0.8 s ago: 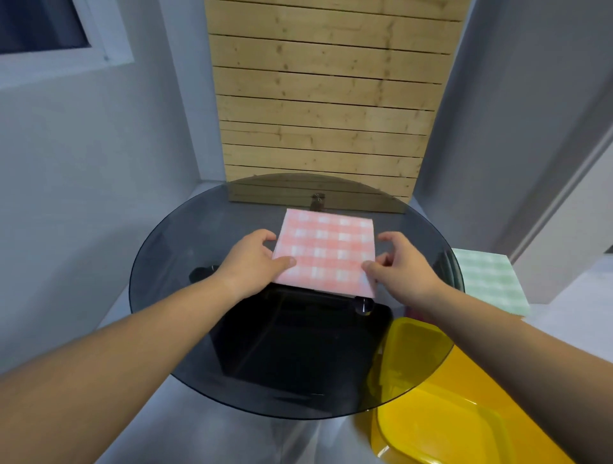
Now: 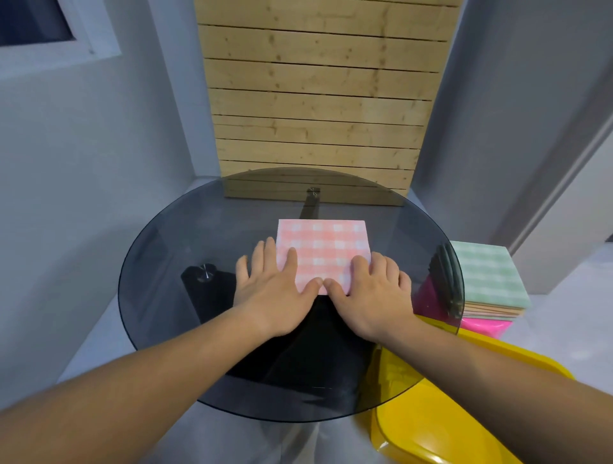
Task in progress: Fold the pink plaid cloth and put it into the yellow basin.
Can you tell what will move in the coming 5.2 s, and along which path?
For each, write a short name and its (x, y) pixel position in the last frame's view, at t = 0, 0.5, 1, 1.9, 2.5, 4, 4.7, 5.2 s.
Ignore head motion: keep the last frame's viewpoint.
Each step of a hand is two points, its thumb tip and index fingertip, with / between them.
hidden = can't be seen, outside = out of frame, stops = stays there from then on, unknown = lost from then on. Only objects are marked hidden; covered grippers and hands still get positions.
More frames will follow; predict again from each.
pink plaid cloth: (323, 255) (322, 256) (324, 255) (459, 252) (552, 266) (483, 273) (502, 280) (568, 338)
stack of folded cloths, including a green plaid one: (487, 279) (487, 279) (487, 279) (487, 279) (487, 279) (500, 308) (517, 315) (591, 391)
left hand: (318, 274)/(293, 245) (292, 274)/(281, 241) (286, 250)/(267, 231) (411, 255)/(398, 231) (513, 271)/(519, 261) (462, 258)/(449, 279) (479, 260)/(467, 276) (534, 313)/(505, 311)
right hand: (329, 273)/(353, 263) (362, 275)/(359, 253) (372, 245)/(380, 233) (512, 256)/(504, 245) (598, 274)/(592, 263) (507, 266)/(497, 282) (520, 274)/(511, 283) outside/(597, 339)

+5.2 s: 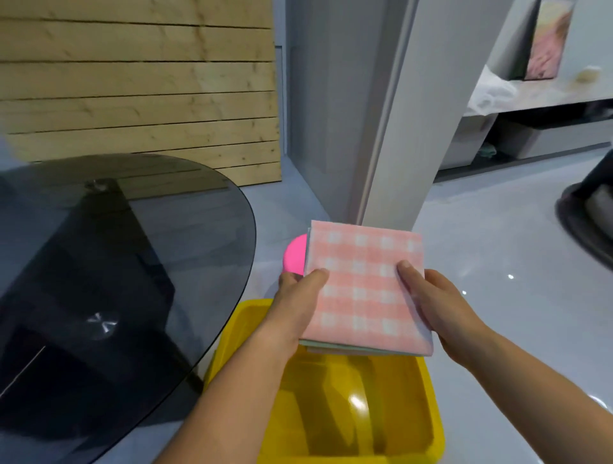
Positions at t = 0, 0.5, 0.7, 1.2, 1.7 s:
pink plaid cloth: (365, 288) (317, 370) (318, 385) (315, 397) (314, 397)
stack of folded cloths, including a green plaid one: (356, 349) (313, 428) (316, 444) hidden hidden
left hand: (329, 272)/(316, 276) (307, 362)/(295, 356) (317, 376)/(298, 374) (316, 378)/(294, 384) (308, 361)/(275, 369)
right hand: (401, 260)/(397, 279) (340, 347)/(348, 352) (332, 366)/(337, 369) (321, 384)/(325, 381) (325, 376)/(342, 368)

